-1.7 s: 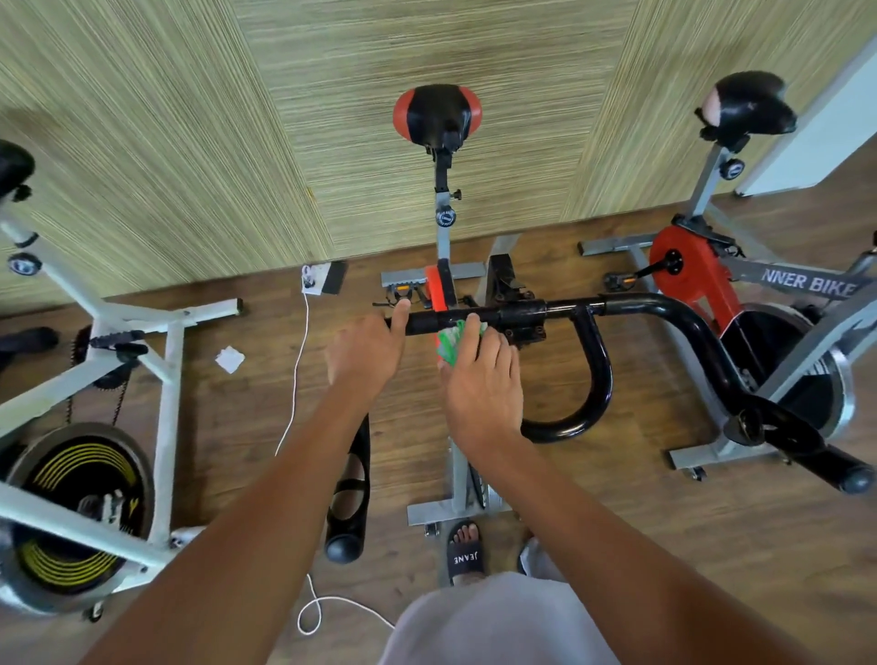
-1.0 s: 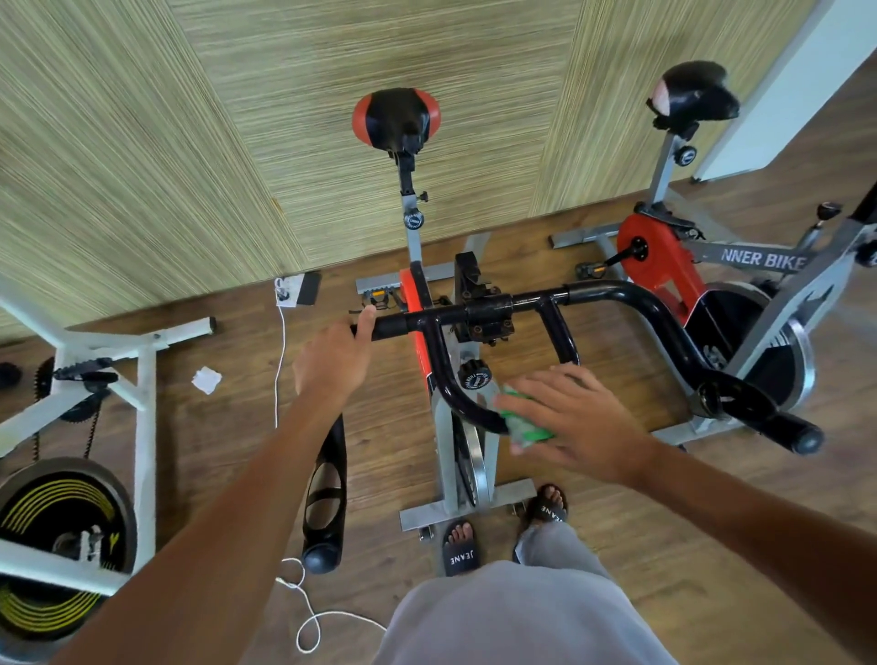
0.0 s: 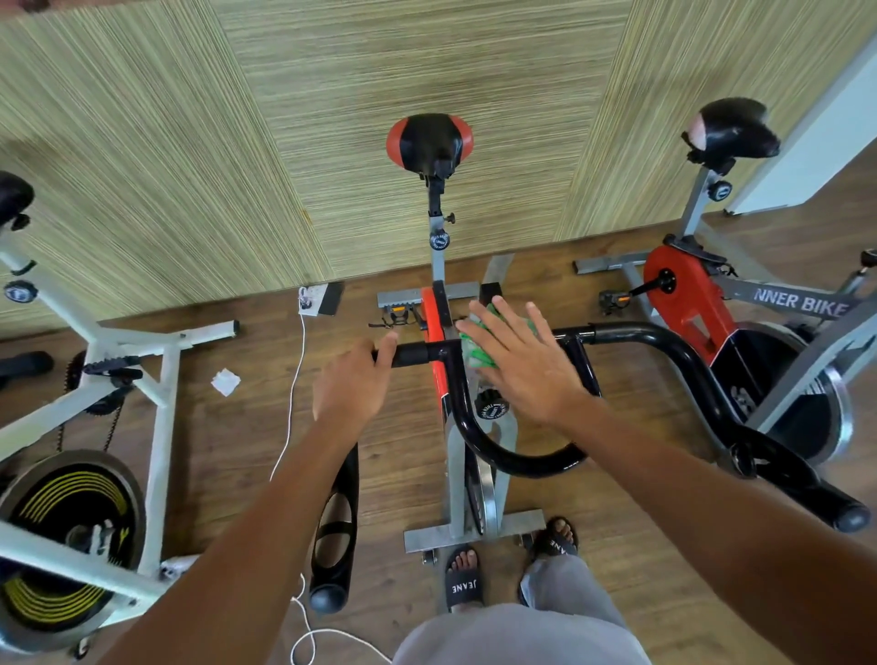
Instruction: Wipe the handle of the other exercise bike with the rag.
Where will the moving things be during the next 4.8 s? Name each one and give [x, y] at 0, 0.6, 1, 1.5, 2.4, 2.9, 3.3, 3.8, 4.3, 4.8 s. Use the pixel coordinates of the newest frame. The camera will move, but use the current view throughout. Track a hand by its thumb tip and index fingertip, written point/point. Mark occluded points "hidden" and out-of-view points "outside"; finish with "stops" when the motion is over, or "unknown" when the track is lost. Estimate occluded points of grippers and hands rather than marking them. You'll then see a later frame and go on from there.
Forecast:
green checkered rag: [484, 346] [405, 341] [351, 347] [320, 447] [310, 545] [308, 405] [398, 390] [391, 377] [364, 436] [376, 583]
left hand: [391, 330]/[378, 368] [344, 356]/[365, 372] [319, 414]/[330, 412] [252, 499]/[293, 487] [176, 588]/[233, 537] [210, 545]/[263, 519] [291, 417]/[297, 419] [343, 374]/[357, 363] [334, 376]/[358, 361] [333, 370]/[357, 354]
right hand: [476, 362]/[466, 319] [396, 354]/[393, 313] [333, 349]/[353, 339] [298, 468]/[304, 448] [288, 560]/[277, 569] [309, 424]/[294, 398] [409, 346]/[394, 366] [406, 334]/[394, 362] [338, 445]/[366, 453] [339, 495]/[351, 511]

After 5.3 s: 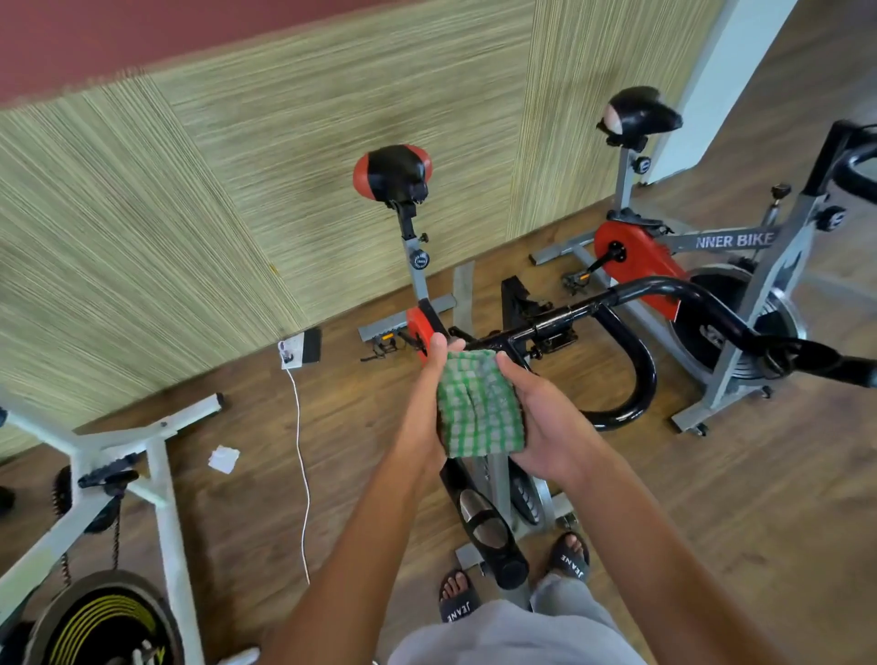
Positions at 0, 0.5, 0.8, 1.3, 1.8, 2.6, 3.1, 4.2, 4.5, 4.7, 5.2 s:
green checkered rag: [480, 403] [489, 377] [489, 363] [483, 336] [478, 391] [471, 492] [502, 545] [489, 491] [504, 517] [404, 443] [642, 340]
left hand: [448, 340]/[478, 349] [486, 333]/[506, 343] [503, 325]/[518, 337] [543, 298]/[529, 338] [539, 306]/[531, 323] [436, 466]/[472, 492] [453, 502]/[506, 510] [442, 488]/[495, 479] [462, 486]/[509, 493] [417, 425]/[432, 456] [650, 295]/[673, 306]
right hand: [495, 356]/[460, 370] [487, 347]/[473, 339] [495, 334]/[521, 317] [527, 354]/[533, 384] [525, 351]/[541, 401] [524, 356]/[534, 397] [523, 358]/[533, 374] [523, 383]/[537, 380] [525, 383]/[537, 385] [527, 382]/[533, 363] [711, 310]/[675, 315]

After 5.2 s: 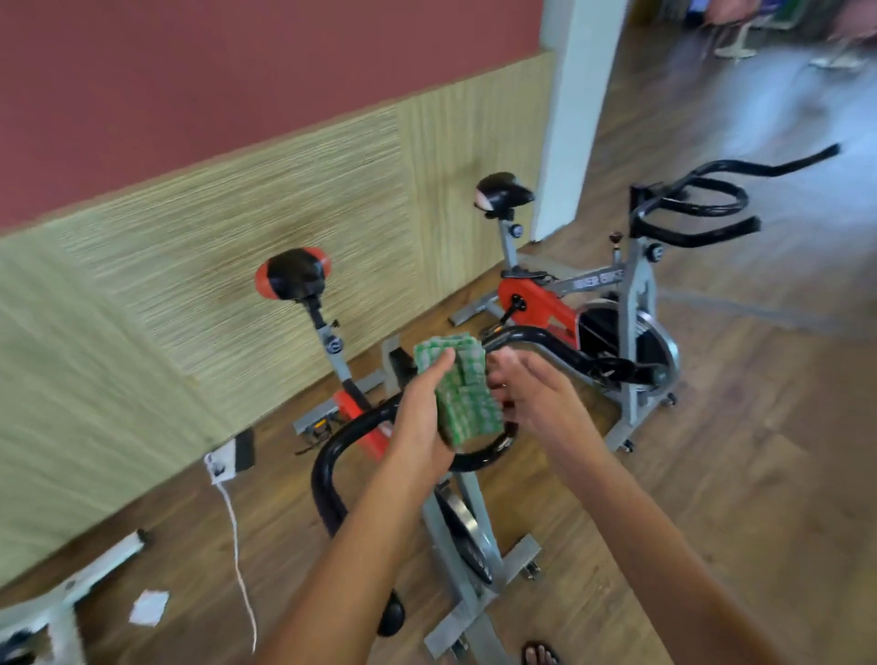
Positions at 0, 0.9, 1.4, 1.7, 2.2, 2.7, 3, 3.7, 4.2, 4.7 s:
green checkered rag: [462, 388] outside outside [830, 218] [766, 156] [755, 149] [809, 127] [769, 182] [747, 233] [766, 221]
left hand: [456, 353]/[481, 357] outside outside/[871, 238] [788, 192]/[778, 188] [738, 135]/[754, 160] [752, 145]/[759, 145] [815, 98]/[823, 135] [762, 198]/[770, 206] [745, 217]/[755, 233] [750, 219]/[751, 223]
right hand: [495, 356]/[480, 364] outside outside [853, 201]/[821, 202] [783, 134]/[759, 139] [760, 139]/[743, 143] unknown

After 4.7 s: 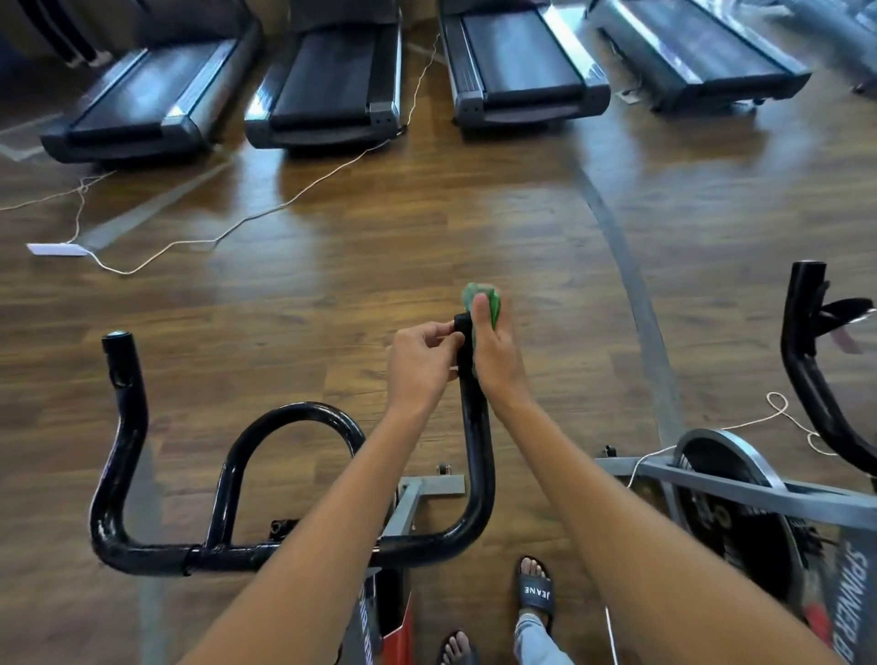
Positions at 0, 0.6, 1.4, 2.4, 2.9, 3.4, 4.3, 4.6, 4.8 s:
green checkered rag: [484, 303] [486, 324] [472, 529] [481, 422] [499, 392] [464, 358] [447, 390] [444, 344] [452, 420]
left hand: [459, 334]/[468, 330] [457, 335]/[463, 335] [459, 335]/[465, 338] [460, 341]/[466, 349] [457, 342]/[460, 344] [478, 318]/[487, 316] [456, 357]/[483, 382] [455, 315]/[469, 331] [469, 375]/[484, 406]
right hand: [479, 294]/[467, 296] [478, 296]/[466, 310] [482, 506]/[503, 502] [486, 355]/[477, 381] [480, 383]/[492, 362] [457, 338]/[461, 321] [475, 319]/[468, 311] stops

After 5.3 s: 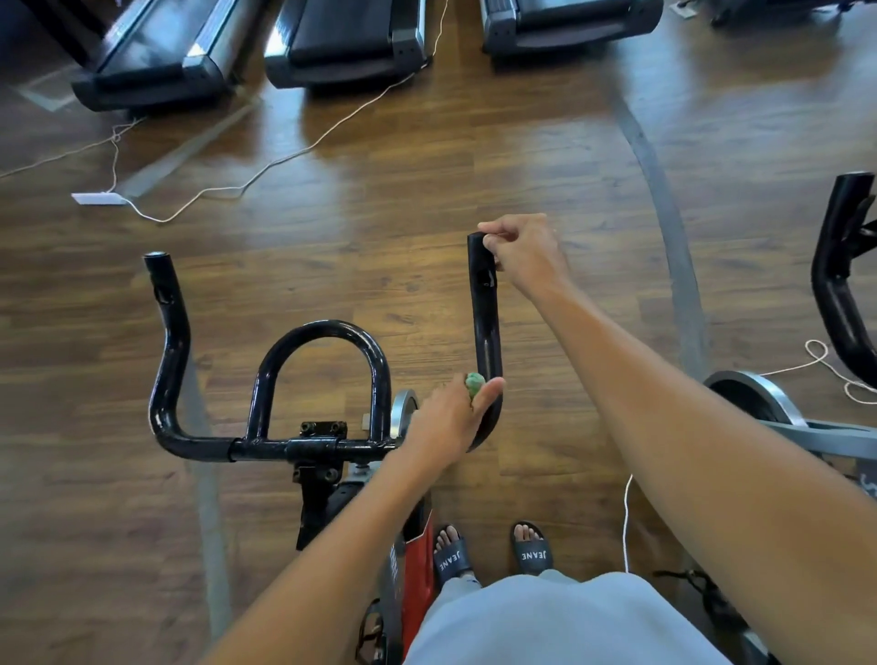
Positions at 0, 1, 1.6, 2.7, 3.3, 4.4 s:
green checkered rag: [473, 385] [447, 438] [488, 348] [468, 246] [473, 272] [446, 383]
left hand: [504, 378]/[476, 396] [484, 449]/[444, 409] [512, 346]/[461, 337] [448, 190]/[500, 233] [486, 219]/[522, 249] [445, 329]/[465, 377]
right hand: [485, 236]/[476, 226] [485, 239]/[474, 233] [501, 216]/[477, 237] [472, 248]/[477, 227] stops

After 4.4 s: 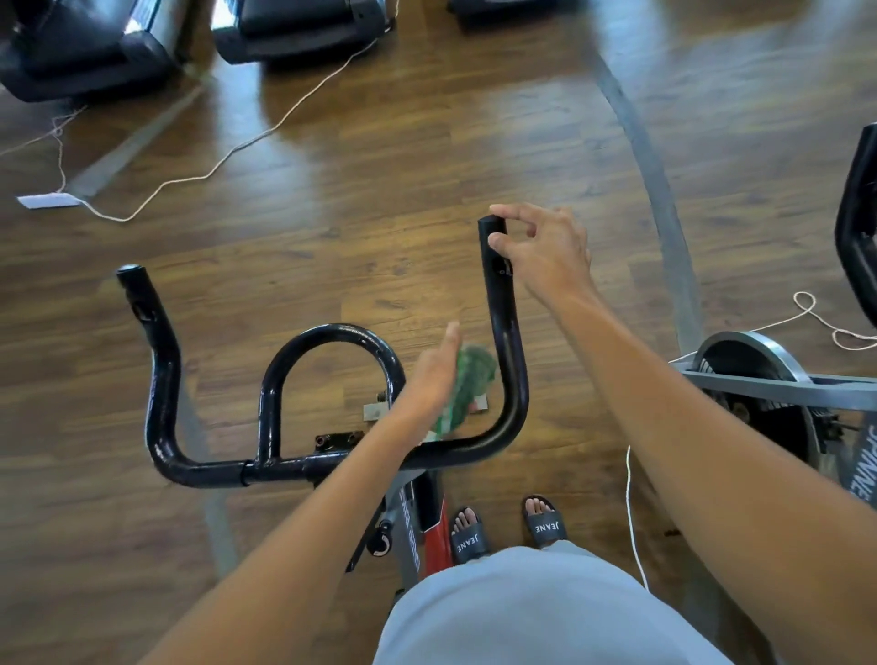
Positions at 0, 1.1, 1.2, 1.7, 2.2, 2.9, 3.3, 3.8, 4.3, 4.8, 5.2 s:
green checkered rag: [466, 383] [373, 462] [398, 465] [344, 466] [295, 480] [343, 437] [344, 441] [343, 429] [362, 438] [335, 427] [324, 429]
left hand: [461, 325]/[485, 372] [168, 397]/[152, 401] [163, 404]/[154, 406] [156, 408]/[147, 404] stops
right hand: [486, 232]/[492, 204] [403, 477]/[346, 442] [428, 476]/[365, 448] [366, 476]/[302, 463] [297, 492]/[282, 469] [326, 429]/[310, 408] [326, 445]/[309, 432] [325, 440]/[315, 418] [339, 439]/[324, 422] [314, 429]/[299, 412] [302, 433]/[289, 421]

